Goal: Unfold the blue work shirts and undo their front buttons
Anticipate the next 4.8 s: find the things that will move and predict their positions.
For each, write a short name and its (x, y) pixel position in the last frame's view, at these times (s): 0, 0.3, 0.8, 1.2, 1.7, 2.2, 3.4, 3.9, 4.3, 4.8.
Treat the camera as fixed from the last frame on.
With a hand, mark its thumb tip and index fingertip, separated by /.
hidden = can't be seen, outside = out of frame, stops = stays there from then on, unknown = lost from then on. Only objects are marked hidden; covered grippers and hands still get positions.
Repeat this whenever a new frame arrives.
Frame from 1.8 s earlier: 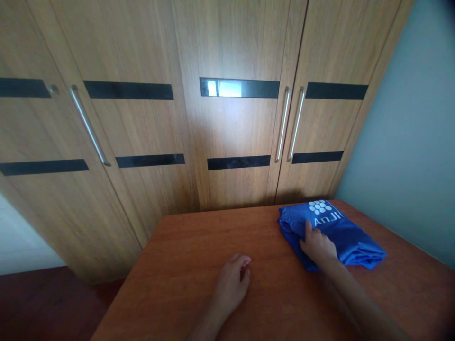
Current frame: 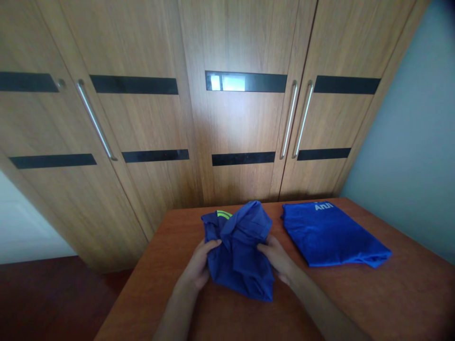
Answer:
dark blue work shirt with reflective stripe: (240, 251) (243, 243) (243, 267) (243, 267) (245, 279) (240, 276) (247, 274) (237, 281) (238, 286) (239, 270)
left hand: (222, 241)/(225, 237) (211, 242)/(209, 236) (173, 266)/(170, 249) (190, 276)/(207, 255) (190, 221)/(194, 223) (208, 248)/(204, 239) (229, 284)/(238, 277) unknown
right hand: (255, 248)/(247, 236) (271, 235)/(264, 225) (313, 248)/(307, 232) (295, 263)/(274, 249) (279, 209)/(276, 209) (265, 228)/(261, 220) (284, 287)/(293, 289) (292, 253)/(283, 244) (291, 242)/(284, 237) (279, 241)/(278, 232)

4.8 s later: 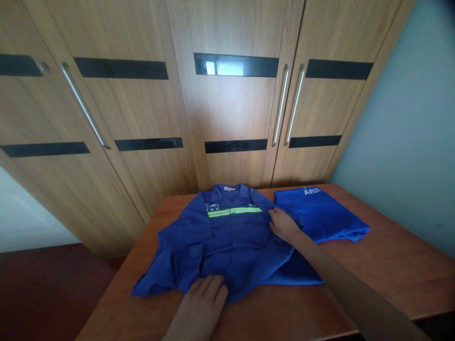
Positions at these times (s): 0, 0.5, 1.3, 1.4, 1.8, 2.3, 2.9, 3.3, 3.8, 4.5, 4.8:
left hand: (212, 298)/(225, 295) (214, 322)/(223, 320) (209, 301)/(229, 291) (212, 298)/(229, 292) (210, 304)/(227, 289) (219, 294)/(234, 283) (218, 287)/(234, 281) (219, 288)/(235, 281) (219, 294)/(236, 276) (229, 284)/(234, 277) (225, 281)/(235, 275)
right hand: (267, 221)/(267, 214) (255, 238)/(255, 231) (252, 268)/(252, 267) (256, 256)/(255, 257) (238, 300)/(236, 286) (246, 280)/(237, 278) (243, 280)/(244, 291) (238, 282)/(236, 291) (243, 271)/(243, 283) (244, 281)/(237, 285) (244, 283)/(235, 285)

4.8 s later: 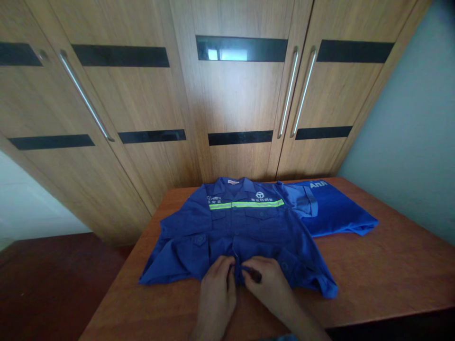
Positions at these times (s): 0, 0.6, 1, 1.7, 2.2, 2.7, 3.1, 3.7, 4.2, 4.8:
dark blue work shirt with reflective stripe: (235, 234) (235, 233) (236, 233) (235, 234) (235, 236) (237, 239) stops
left hand: (229, 270)/(239, 264) (229, 269)/(238, 262) (230, 271)/(237, 267) (234, 248)/(240, 245) (236, 258)/(242, 250) (238, 256)/(243, 254) (236, 252)/(242, 246) (240, 257)/(247, 252) (209, 274)/(226, 273) (238, 250)/(242, 245)
right hand: (247, 272)/(239, 274) (244, 272)/(242, 277) (255, 256)/(252, 260) (241, 246)/(234, 243) (246, 237)/(243, 242) (247, 245)/(243, 247) (248, 252)/(242, 255) (254, 242)/(246, 244) (285, 224)/(280, 221) (247, 242)/(243, 240)

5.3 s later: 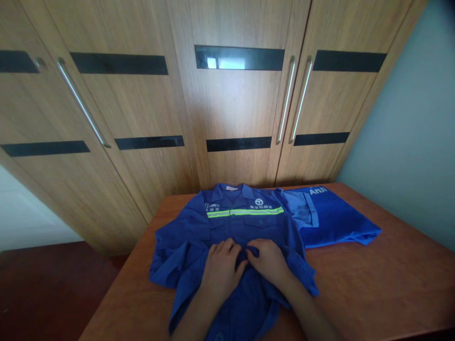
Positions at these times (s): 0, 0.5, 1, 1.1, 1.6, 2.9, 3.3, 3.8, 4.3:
left hand: (243, 260)/(242, 255) (236, 256)/(241, 262) (240, 257)/(244, 264) (240, 257)/(244, 263) (240, 255)/(245, 256) (230, 260)/(236, 264) (233, 249)/(234, 239) (232, 242)/(234, 245) (233, 244)/(238, 249)
right hand: (249, 250)/(245, 249) (247, 251)/(241, 251) (249, 248)/(243, 247) (248, 249)/(242, 247) (249, 249)/(242, 248) (241, 243)/(237, 244) (243, 241)/(240, 242) (243, 240)/(238, 241) (243, 238)/(237, 235)

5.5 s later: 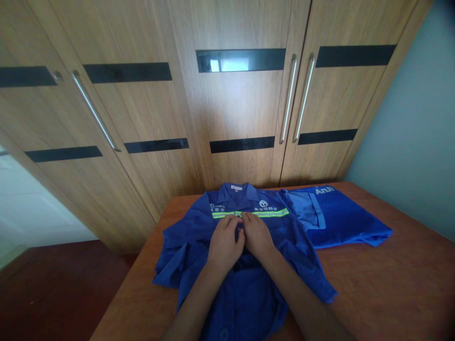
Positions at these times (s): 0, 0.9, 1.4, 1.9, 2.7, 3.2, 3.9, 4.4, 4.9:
dark blue work shirt with reflective stripe: (240, 254) (241, 251) (241, 255) (242, 255) (240, 256) (240, 255) (236, 257) (210, 255) (193, 249)
left hand: (240, 231)/(245, 223) (239, 230)/(239, 217) (237, 229)/(241, 228) (238, 229)/(241, 230) (233, 231)/(241, 231) (229, 226)/(236, 222) (179, 246)/(182, 241) (139, 192)/(145, 193) unknown
right hand: (245, 228)/(240, 219) (253, 224)/(246, 223) (244, 227)/(241, 226) (246, 227)/(245, 230) (244, 229)/(240, 227) (256, 217)/(253, 218) (290, 234)/(294, 224) (247, 209)/(244, 212) unknown

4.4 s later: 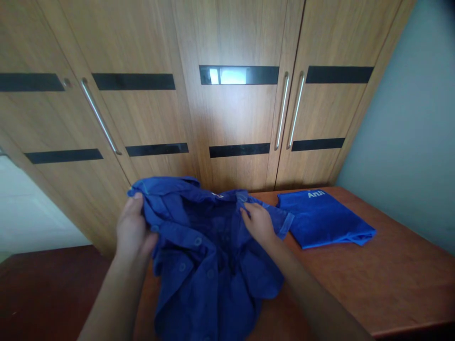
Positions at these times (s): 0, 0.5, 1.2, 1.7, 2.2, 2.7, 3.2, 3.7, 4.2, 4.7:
dark blue work shirt with reflective stripe: (210, 251) (192, 247) (177, 244) (170, 244) stops
bright blue work shirt with white lettering: (323, 219) (323, 219) (323, 219) (320, 218) (289, 234) (275, 245) (281, 233) (267, 230) (255, 240) (279, 244)

